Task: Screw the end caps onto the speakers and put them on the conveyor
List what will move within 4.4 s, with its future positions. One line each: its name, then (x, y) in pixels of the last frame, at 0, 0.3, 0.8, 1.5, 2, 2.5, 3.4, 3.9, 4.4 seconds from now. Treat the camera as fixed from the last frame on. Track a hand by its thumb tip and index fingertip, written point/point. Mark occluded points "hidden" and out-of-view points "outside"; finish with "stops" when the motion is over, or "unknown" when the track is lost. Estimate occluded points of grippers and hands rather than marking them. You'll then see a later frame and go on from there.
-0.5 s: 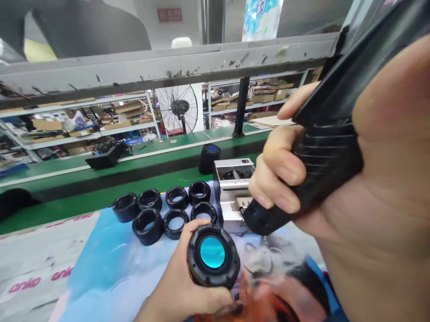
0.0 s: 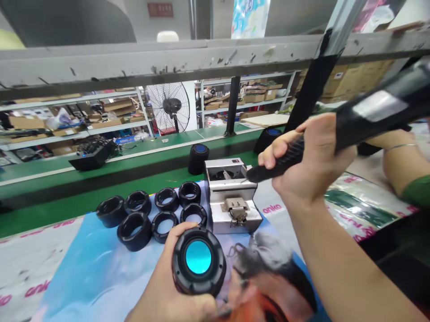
black corded electric screwdriver: (339, 128) (262, 165) (284, 152) (269, 162) (306, 151) hidden (266, 160) (286, 146) hidden
left hand: (227, 308)/(196, 227) (231, 308)/(195, 226) (221, 313)/(194, 228) (218, 307)/(191, 228) (221, 312)/(195, 228) (224, 315)/(196, 227) (219, 311)/(193, 228) (223, 318)/(195, 228) outside/(201, 235)
right hand: (297, 116)/(284, 143) (269, 145)/(247, 161) (286, 152)/(252, 161) (272, 150)/(253, 163) unknown

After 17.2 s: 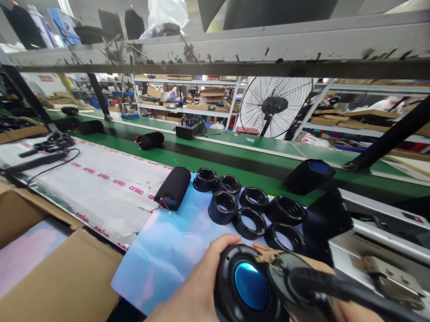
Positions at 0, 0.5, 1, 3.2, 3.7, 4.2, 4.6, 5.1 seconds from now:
black cylindrical speaker with blue end disc: (249, 286) (259, 288) (348, 310) outside outside outside outside (361, 313)
black corded electric screwdriver: (299, 286) outside hidden hidden hidden hidden hidden hidden
left hand: outside/(237, 237) (261, 266)/(264, 249) outside/(337, 265) outside/(357, 271) outside/(362, 273) outside/(380, 291) outside/(390, 293) outside/(339, 264)

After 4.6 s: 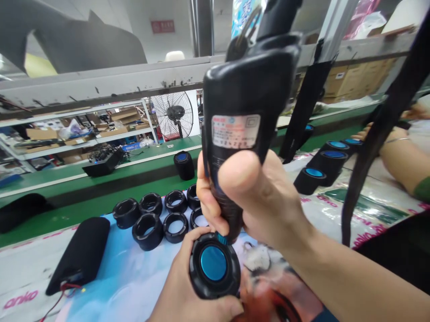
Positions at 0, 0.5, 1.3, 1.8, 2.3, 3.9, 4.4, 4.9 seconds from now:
black corded electric screwdriver: (239, 139) (266, 164) hidden hidden hidden hidden hidden hidden
left hand: (255, 315)/(221, 234) (243, 297)/(209, 230) outside/(210, 229) unknown

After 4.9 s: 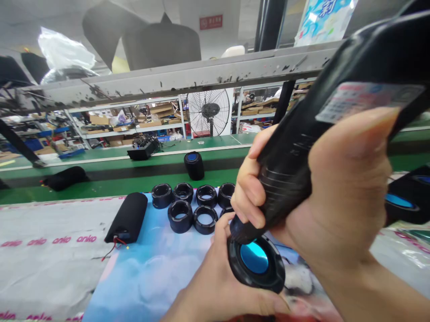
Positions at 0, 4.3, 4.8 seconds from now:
black cylindrical speaker with blue end disc: (256, 262) (156, 221) (177, 264)
black corded electric screwdriver: (316, 134) hidden (268, 196)
left hand: outside/(248, 213) (168, 245)/(147, 197) (164, 256)/(168, 232)

